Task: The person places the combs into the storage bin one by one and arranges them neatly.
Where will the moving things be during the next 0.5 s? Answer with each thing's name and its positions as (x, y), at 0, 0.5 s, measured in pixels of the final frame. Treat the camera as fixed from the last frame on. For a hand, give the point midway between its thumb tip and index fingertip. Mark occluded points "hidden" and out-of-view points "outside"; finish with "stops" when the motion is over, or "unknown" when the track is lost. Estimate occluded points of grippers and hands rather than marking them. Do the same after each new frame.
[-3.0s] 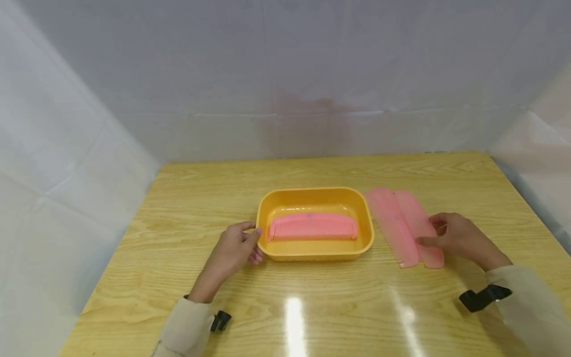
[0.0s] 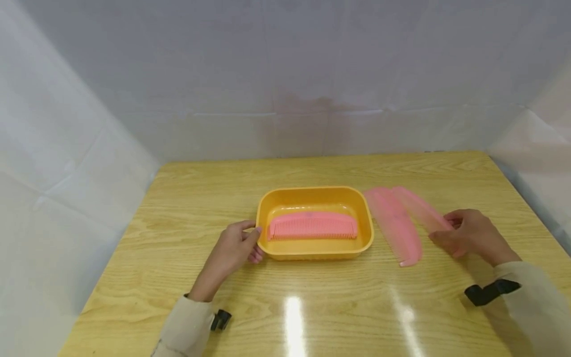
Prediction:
pink plastic comb: (427, 219) (421, 206)
right hand: (423, 226) (417, 215)

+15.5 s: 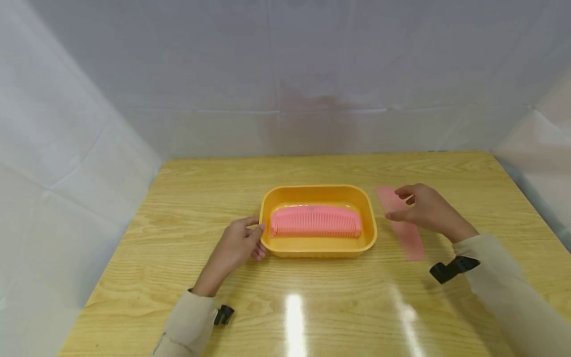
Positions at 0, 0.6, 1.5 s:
right hand: (379, 203) (387, 218) unknown

